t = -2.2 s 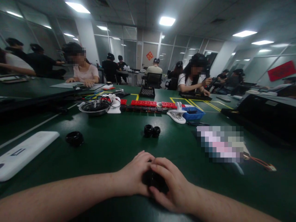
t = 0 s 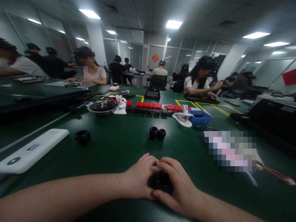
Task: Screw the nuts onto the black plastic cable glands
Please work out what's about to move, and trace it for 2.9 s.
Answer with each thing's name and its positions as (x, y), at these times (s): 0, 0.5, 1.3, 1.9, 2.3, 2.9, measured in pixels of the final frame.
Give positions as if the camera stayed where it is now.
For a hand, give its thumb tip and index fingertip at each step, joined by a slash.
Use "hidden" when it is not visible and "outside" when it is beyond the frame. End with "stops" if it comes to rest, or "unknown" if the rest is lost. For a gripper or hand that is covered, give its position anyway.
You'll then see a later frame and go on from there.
left hand: (160, 200)/(168, 174) (160, 198)/(168, 174) (161, 194)/(163, 176) (162, 195)/(161, 173) (161, 194)/(163, 171) (161, 191)/(163, 171)
right hand: (161, 190)/(157, 167) (160, 190)/(157, 166) (163, 190)/(157, 166) (167, 175)/(168, 164) (166, 187)/(156, 169) (163, 184)/(165, 158)

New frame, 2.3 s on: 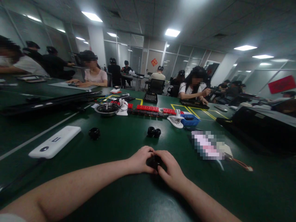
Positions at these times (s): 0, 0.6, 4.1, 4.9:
left hand: (155, 174)/(157, 159) (155, 172)/(157, 159) outside (153, 182)/(148, 184)
right hand: (159, 166)/(152, 155) (157, 166)/(159, 148) (155, 163)/(153, 154) (179, 166)/(168, 153)

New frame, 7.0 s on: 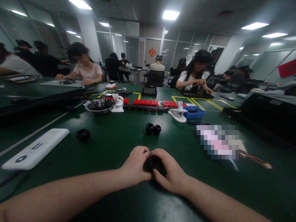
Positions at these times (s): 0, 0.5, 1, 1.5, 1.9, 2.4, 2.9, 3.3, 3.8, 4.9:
right hand: (156, 171)/(151, 154) (154, 168)/(153, 151) (156, 172)/(152, 155) (155, 172)/(151, 154) (154, 169)/(152, 153) (156, 171)/(151, 154) (152, 171)/(153, 155) (154, 166)/(155, 150) (153, 169)/(154, 152) (156, 175)/(150, 159)

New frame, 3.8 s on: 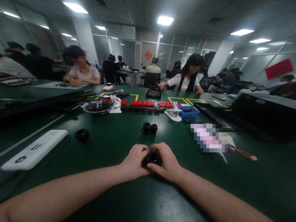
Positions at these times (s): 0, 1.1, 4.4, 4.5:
black plastic cable gland with nut: (152, 160) (151, 162) (146, 162) (147, 161)
right hand: (150, 163)/(151, 148) (153, 168)/(147, 154) (137, 159)/(135, 160) (138, 161)/(140, 155)

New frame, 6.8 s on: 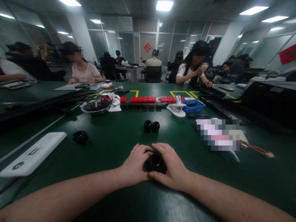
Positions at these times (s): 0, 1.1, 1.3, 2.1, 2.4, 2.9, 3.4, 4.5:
right hand: (152, 174)/(151, 147) (153, 170)/(152, 151) (158, 173)/(151, 152) (155, 169)/(151, 152) (154, 173)/(152, 148) (154, 171)/(151, 148) (158, 172)/(151, 151) (155, 174)/(151, 150)

